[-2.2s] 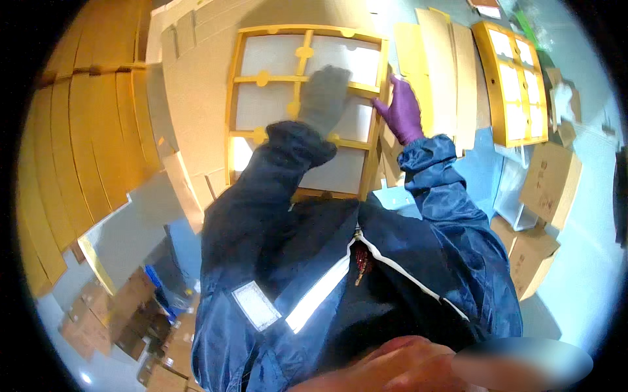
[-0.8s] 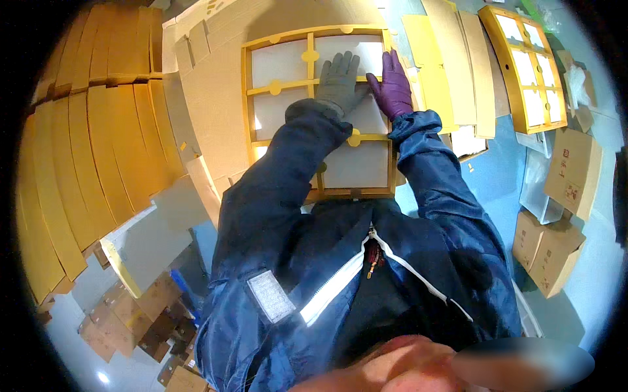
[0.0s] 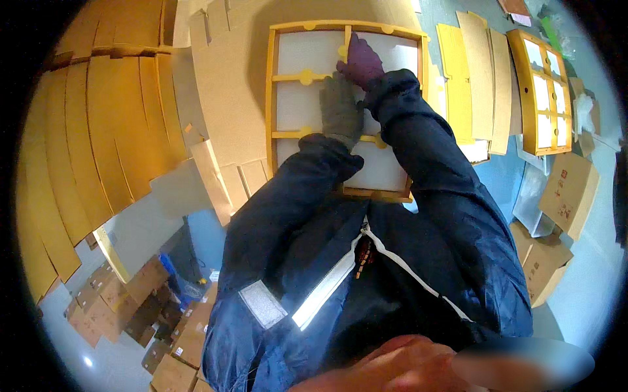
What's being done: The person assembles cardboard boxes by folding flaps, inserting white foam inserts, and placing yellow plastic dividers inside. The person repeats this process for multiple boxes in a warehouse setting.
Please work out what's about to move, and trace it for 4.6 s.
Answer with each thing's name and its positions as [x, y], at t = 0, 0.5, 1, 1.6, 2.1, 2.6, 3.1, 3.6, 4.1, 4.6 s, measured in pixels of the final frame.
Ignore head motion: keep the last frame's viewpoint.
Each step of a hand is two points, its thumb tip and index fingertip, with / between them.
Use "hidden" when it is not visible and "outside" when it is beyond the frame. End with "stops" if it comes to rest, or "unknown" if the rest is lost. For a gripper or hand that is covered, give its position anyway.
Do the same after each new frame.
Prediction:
yellow box with dividers and white foam: [345, 108] [353, 110] [516, 98] [551, 117] [550, 85] stops
foldable brown and yellow cardboard box blank: [245, 103] [245, 103] [245, 103] [245, 103] [245, 103] [259, 70] [261, 68] [296, 55] [266, 65] [273, 63]
left hand: [362, 101]/[347, 74] [272, 127]/[268, 115] [387, 73]/[390, 68] [407, 64]/[388, 39] [198, 129]/[179, 131] [211, 103]/[204, 110] [208, 102]/[202, 106] [219, 92]/[222, 87] [234, 89]/[235, 78] [225, 74]/[231, 65]
right hand: [339, 63]/[354, 40] [398, 146]/[423, 123] [520, 172]/[515, 156] [555, 149]/[553, 152] [381, 53]/[391, 47] [408, 48]/[422, 55] [428, 32]/[434, 35] [431, 43]/[432, 44] [402, 39]/[402, 44] [390, 40]/[393, 38]

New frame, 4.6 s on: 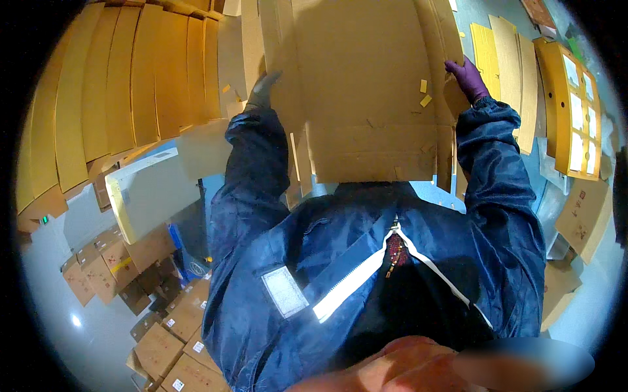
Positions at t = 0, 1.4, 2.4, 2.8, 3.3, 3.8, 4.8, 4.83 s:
foldable brown and yellow cardboard box blank: [363, 83] [358, 81] [369, 87] [365, 88] [366, 90] [370, 91] [375, 91] [378, 89]
left hand: [276, 74]/[281, 65] [264, 77]/[262, 66] [278, 61]/[275, 48] [280, 63]/[283, 49] [275, 60]/[280, 52] [274, 64]/[288, 62] [313, 69]/[288, 62] [316, 70]/[290, 62]
right hand: [444, 60]/[445, 57] [452, 55]/[454, 38] [460, 44]/[452, 34] [455, 34]/[455, 25] [461, 38]/[462, 23] [468, 43]/[464, 43] [443, 58]/[466, 49] [442, 58]/[466, 50]

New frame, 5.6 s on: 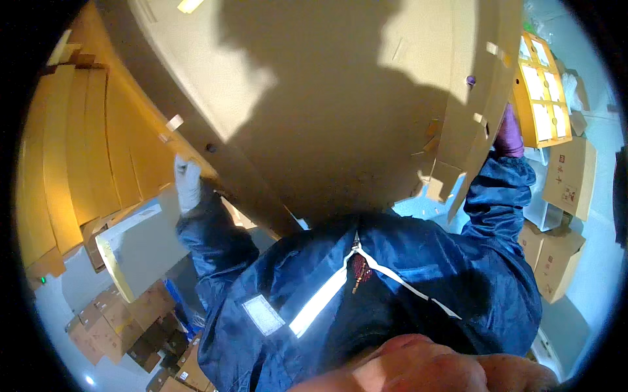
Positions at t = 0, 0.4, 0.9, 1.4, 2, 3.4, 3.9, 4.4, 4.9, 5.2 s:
foldable brown and yellow cardboard box blank: [329, 98] [357, 76] [331, 95] [322, 121] [326, 124] [317, 95] [316, 99] [313, 106] [313, 100] [305, 96]
left hand: [192, 160]/[189, 141] [128, 172]/[119, 149] [217, 75]/[207, 69] [260, 179]/[263, 167] [253, 183]/[269, 175] [301, 134]/[297, 130] [312, 135]/[308, 129] [337, 143]/[330, 139] [345, 134]/[338, 125] [346, 130]/[338, 123]
right hand: [479, 87]/[473, 74] [555, 84]/[534, 58] [406, 19]/[414, 1] [411, 127]/[401, 113] [423, 134]/[398, 131] [348, 119]/[357, 115] [348, 125]/[348, 122] [354, 159]/[347, 141] [346, 179]/[337, 167] [342, 169]/[341, 161]

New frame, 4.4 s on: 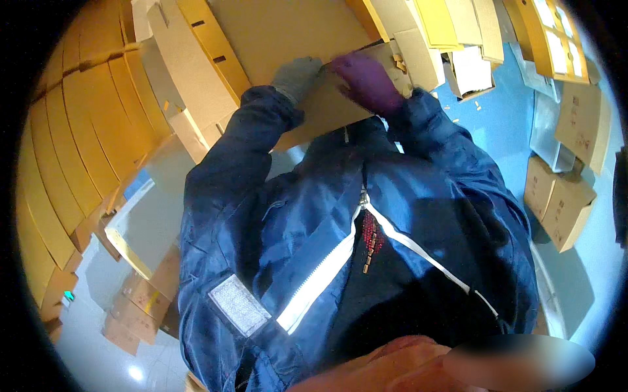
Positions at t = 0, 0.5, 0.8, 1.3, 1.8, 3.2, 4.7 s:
foldable brown and yellow cardboard box blank: [289, 34] [288, 27] [278, 26] [283, 19] [280, 21] [303, 42] [265, 55]
left hand: [324, 71]/[317, 67] [332, 60]/[323, 52] [333, 56]/[323, 49] [334, 53]/[330, 44] [330, 55]/[329, 47] [306, 129]/[310, 116] [207, 55]/[179, 38]
right hand: [346, 86]/[334, 67] [339, 109]/[327, 98] [332, 99]/[331, 91] [316, 114]/[310, 104] [336, 108]/[334, 101] [392, 94]/[385, 85] [310, 121]/[295, 110]

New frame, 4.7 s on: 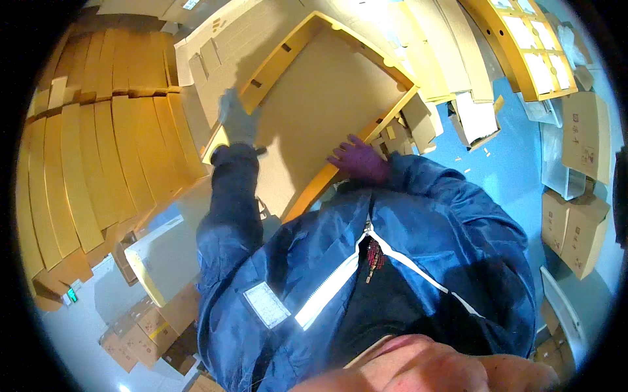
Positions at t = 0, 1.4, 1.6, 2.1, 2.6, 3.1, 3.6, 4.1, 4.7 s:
foldable brown and yellow cardboard box blank: [309, 113] [313, 97] [313, 96] [311, 93] [313, 98] [315, 101] [314, 100] [312, 92] [315, 95]
left hand: [259, 108]/[237, 90] [322, 123]/[313, 123] [324, 121]/[315, 122] [329, 122]/[321, 126] [339, 129]/[340, 122] [351, 138]/[349, 136] [354, 134]/[348, 128] [361, 124]/[355, 118] [355, 127]/[354, 119]
right hand: [345, 168]/[333, 159] [354, 102]/[364, 97] [353, 104]/[363, 99] [361, 113]/[366, 109] [366, 122]/[368, 116] [367, 150]/[361, 133] [370, 174]/[362, 165] [384, 201]/[372, 186] [368, 167]/[365, 157]

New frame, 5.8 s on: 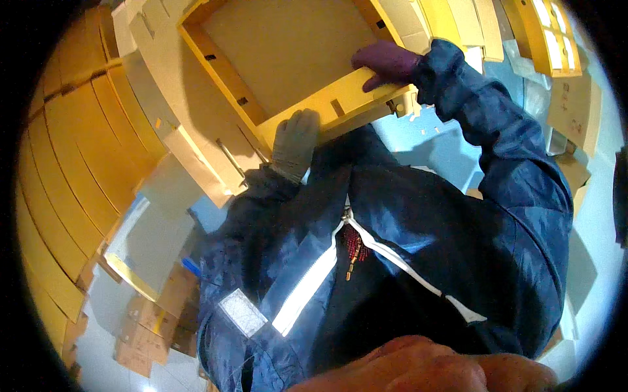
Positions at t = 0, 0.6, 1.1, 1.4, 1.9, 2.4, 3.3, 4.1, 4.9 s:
foldable brown and yellow cardboard box blank: [292, 54] [301, 58] [326, 67] stops
white foam sheet: hidden hidden [418, 197] [418, 197] [413, 204] [404, 196] [434, 188] [472, 122] [376, 80]
left hand: [317, 135]/[316, 114] [294, 144]/[291, 135] [282, 146]/[268, 138] [380, 158]/[380, 150] [397, 222]/[393, 214] [410, 210]/[408, 203] [405, 207]/[404, 192] [410, 43]/[426, 48] [188, 318]/[137, 263]
right hand: [370, 86]/[356, 64] [380, 102]/[379, 100] [406, 191]/[413, 181] [404, 241]/[405, 241] [444, 229]/[449, 230] [443, 221]/[441, 222] [470, 221]/[468, 217] [445, 304]/[461, 294] [479, 269]/[524, 239]

